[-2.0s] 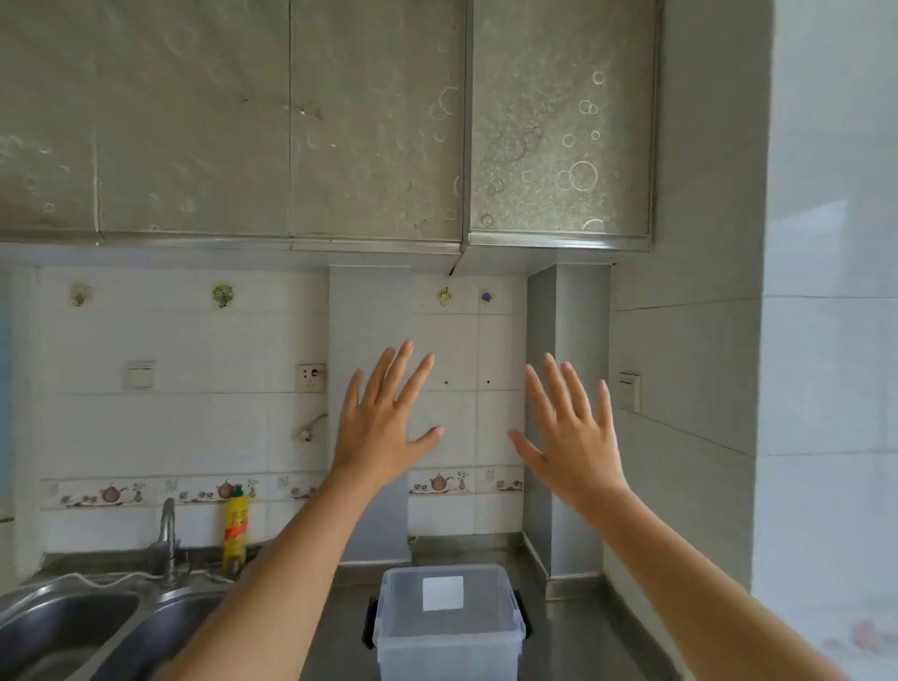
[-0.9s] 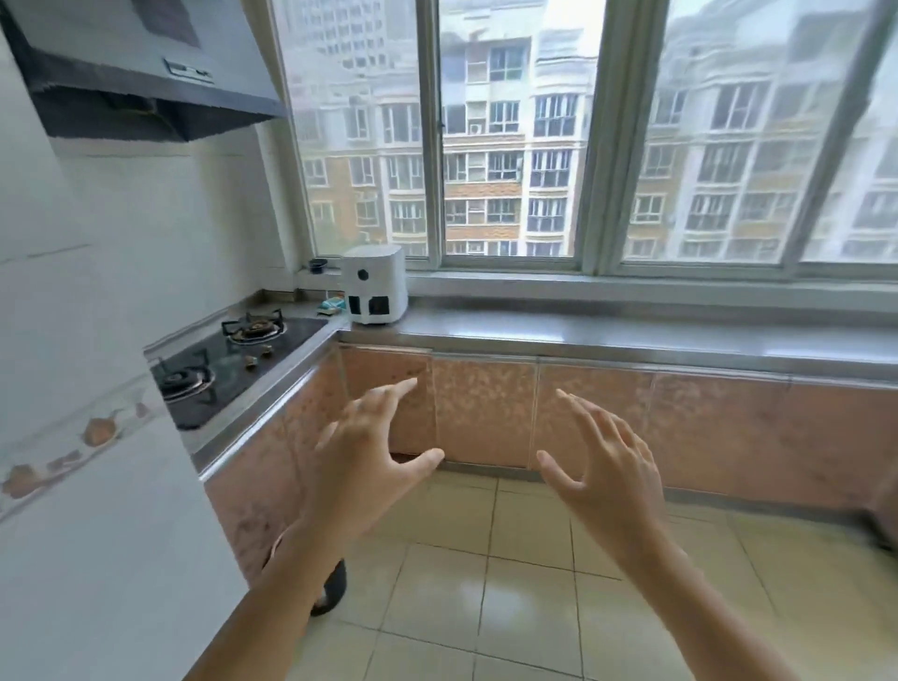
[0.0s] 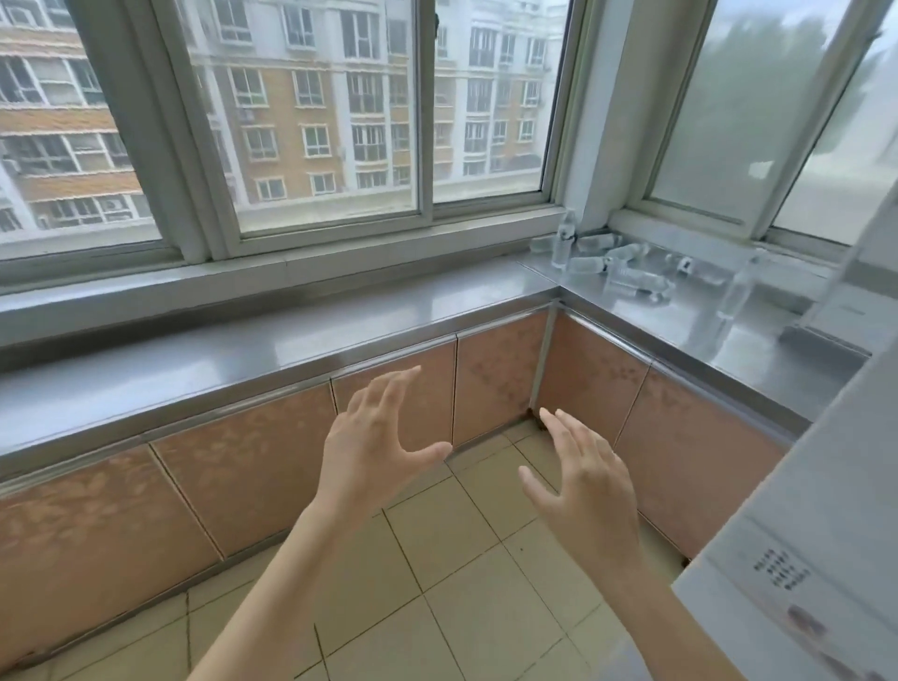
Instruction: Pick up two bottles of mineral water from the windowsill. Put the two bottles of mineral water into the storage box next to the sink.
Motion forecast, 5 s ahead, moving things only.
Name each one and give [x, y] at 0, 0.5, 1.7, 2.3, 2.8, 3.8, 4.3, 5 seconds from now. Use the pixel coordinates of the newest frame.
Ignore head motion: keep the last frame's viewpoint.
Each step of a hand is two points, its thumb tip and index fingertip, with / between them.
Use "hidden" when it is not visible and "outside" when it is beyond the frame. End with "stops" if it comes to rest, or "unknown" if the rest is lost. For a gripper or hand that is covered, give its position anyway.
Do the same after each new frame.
clear water bottle with white label and orange logo: [640, 281] [640, 281] [640, 281] [642, 280] [678, 258] [707, 243] [692, 233] [679, 278]
clear water bottle with white label and orange logo: [738, 288] [738, 288] [738, 288] [738, 288] [738, 288] [748, 279] [719, 263] [666, 295]
left hand: [450, 440]/[419, 359] [509, 319]/[498, 276] [628, 264]/[629, 245] [633, 282]/[649, 273] [681, 261]/[679, 253] [712, 246]/[707, 236] [688, 235]/[698, 224] [657, 270]/[703, 268]
right hand: [527, 468]/[543, 417] [554, 349]/[573, 319] [646, 271]/[661, 259] [665, 273]/[679, 265] [718, 277]/[756, 272] [730, 275]/[765, 272] [701, 259]/[738, 253] [656, 289]/[690, 283]

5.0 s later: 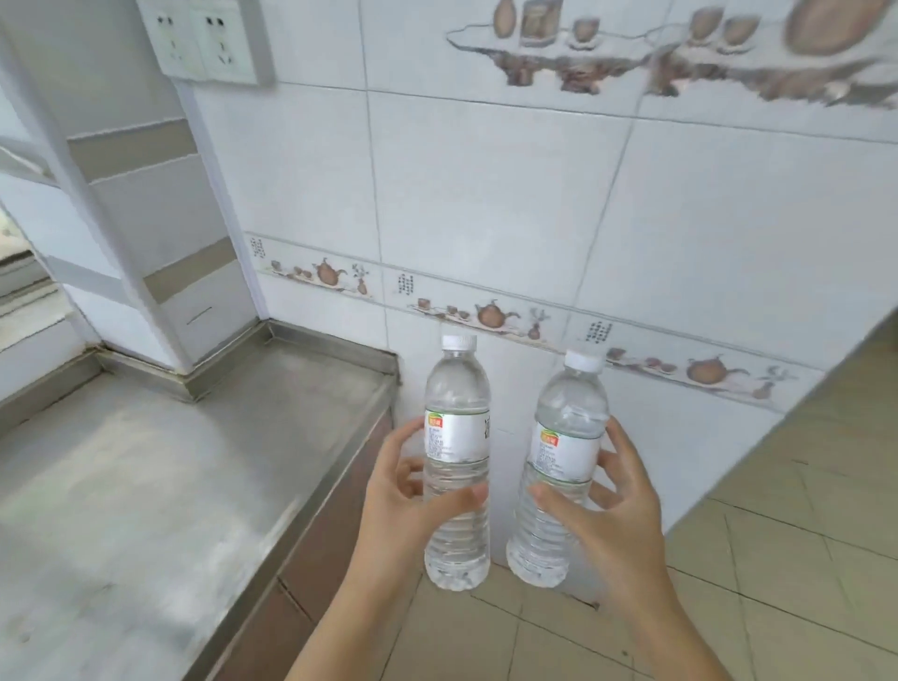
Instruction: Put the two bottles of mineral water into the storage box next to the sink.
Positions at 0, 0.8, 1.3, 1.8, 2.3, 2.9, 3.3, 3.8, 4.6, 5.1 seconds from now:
clear water bottle with white label and orange logo: [456, 461] outside outside outside outside outside outside outside outside outside
clear water bottle with white label and orange logo: [558, 469] outside outside outside outside outside outside outside outside outside
left hand: [489, 498]/[436, 416] outside outside outside outside outside outside outside outside outside
right hand: [531, 496]/[600, 414] outside outside outside outside outside outside outside outside outside

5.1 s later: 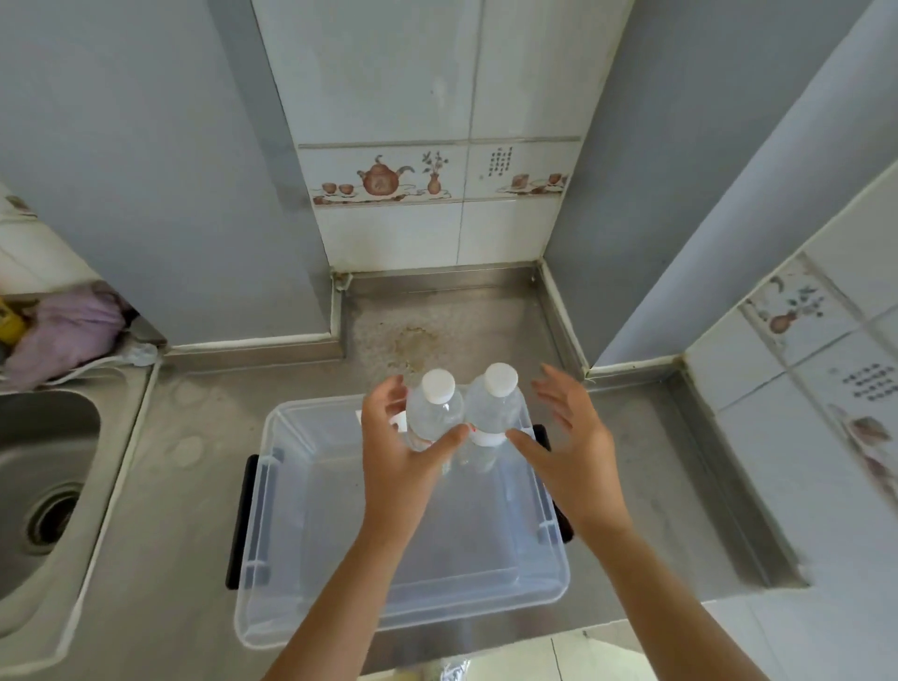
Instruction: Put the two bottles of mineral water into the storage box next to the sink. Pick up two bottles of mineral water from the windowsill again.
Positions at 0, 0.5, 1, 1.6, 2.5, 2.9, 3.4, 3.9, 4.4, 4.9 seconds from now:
left hand: [474, 434]/[407, 380] [713, 592]/[679, 480] outside unknown
right hand: [506, 436]/[539, 374] [826, 647]/[857, 572] unknown

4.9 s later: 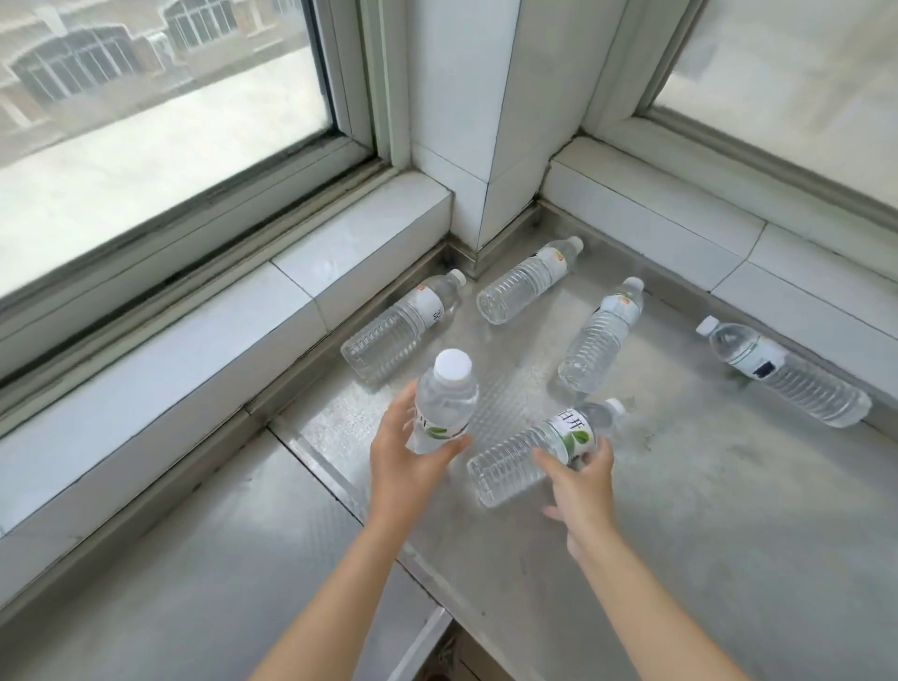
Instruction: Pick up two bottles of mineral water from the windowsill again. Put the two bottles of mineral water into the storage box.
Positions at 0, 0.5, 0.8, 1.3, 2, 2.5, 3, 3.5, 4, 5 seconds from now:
clear water bottle with green leaf label: [442, 410] [416, 400] [418, 413] [381, 549] hidden hidden hidden hidden hidden hidden
clear water bottle with green leaf label: [543, 452] [541, 446] [535, 450] [526, 505] hidden hidden hidden hidden hidden hidden
left hand: [466, 441]/[425, 381] [451, 420]/[395, 375] [452, 436]/[397, 387] [438, 572]/[332, 500] unknown
right hand: [532, 449]/[585, 429] [513, 431]/[594, 424] [515, 454]/[575, 414] [509, 565]/[568, 420] unknown

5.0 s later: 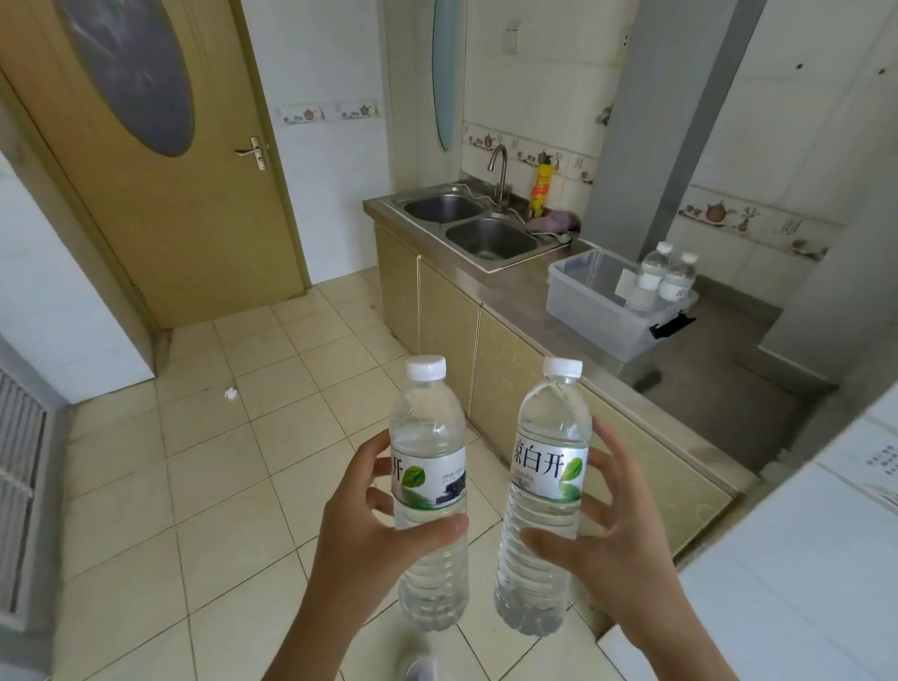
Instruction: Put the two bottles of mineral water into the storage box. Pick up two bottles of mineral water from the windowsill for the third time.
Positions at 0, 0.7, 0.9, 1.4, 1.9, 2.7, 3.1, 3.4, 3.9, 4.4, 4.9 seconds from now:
clear water bottle with green leaf label: [429, 493] [531, 250] [571, 234] [641, 234] [639, 265] [638, 281] [637, 275] [637, 275] [637, 275] hidden hidden
clear water bottle with green leaf label: [544, 496] [585, 275] [619, 259] [663, 263] [664, 289] [662, 283] [658, 290] [658, 290] [658, 290] hidden hidden
left hand: [461, 534]/[407, 439] [541, 264]/[531, 233] [579, 251]/[569, 219] [647, 247]/[646, 223] [642, 285]/[646, 251] [639, 300]/[642, 268] [642, 270]/[650, 247] [641, 250]/[656, 242] [663, 278]/[696, 277] [648, 431]/[705, 445] outside
right hand: [520, 548]/[577, 425] [563, 293]/[611, 240] [596, 276]/[644, 228] [638, 270]/[688, 242] [639, 288]/[676, 271] [644, 281]/[686, 260] [655, 283]/[680, 271] [662, 269]/[678, 270] [666, 300]/[697, 312] [615, 484]/[652, 536] outside

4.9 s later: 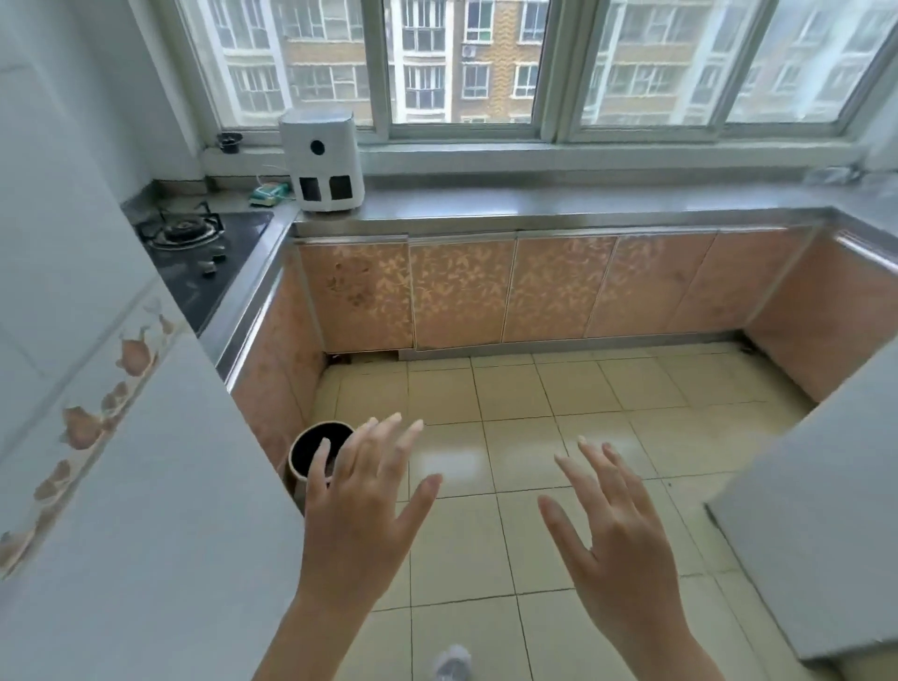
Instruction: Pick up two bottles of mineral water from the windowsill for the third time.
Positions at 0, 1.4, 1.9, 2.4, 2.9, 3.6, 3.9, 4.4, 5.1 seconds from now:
clear water bottle with black characters on white label: hidden [834, 176] [834, 176] [834, 176] [834, 176] [834, 176] [834, 176] [837, 177] [861, 157]
left hand: [432, 476]/[417, 432] [700, 225]/[690, 220] [764, 188]/[756, 188] [831, 177]/[823, 177] [861, 170]/[850, 173] [882, 157]/[868, 160] [859, 168]/[855, 160] [846, 178]/[843, 169] [872, 160]/[864, 147]
right hand: [549, 500]/[555, 458] [754, 230]/[754, 239] [805, 190]/[807, 200] [863, 183]/[865, 187] outside outside outside outside outside

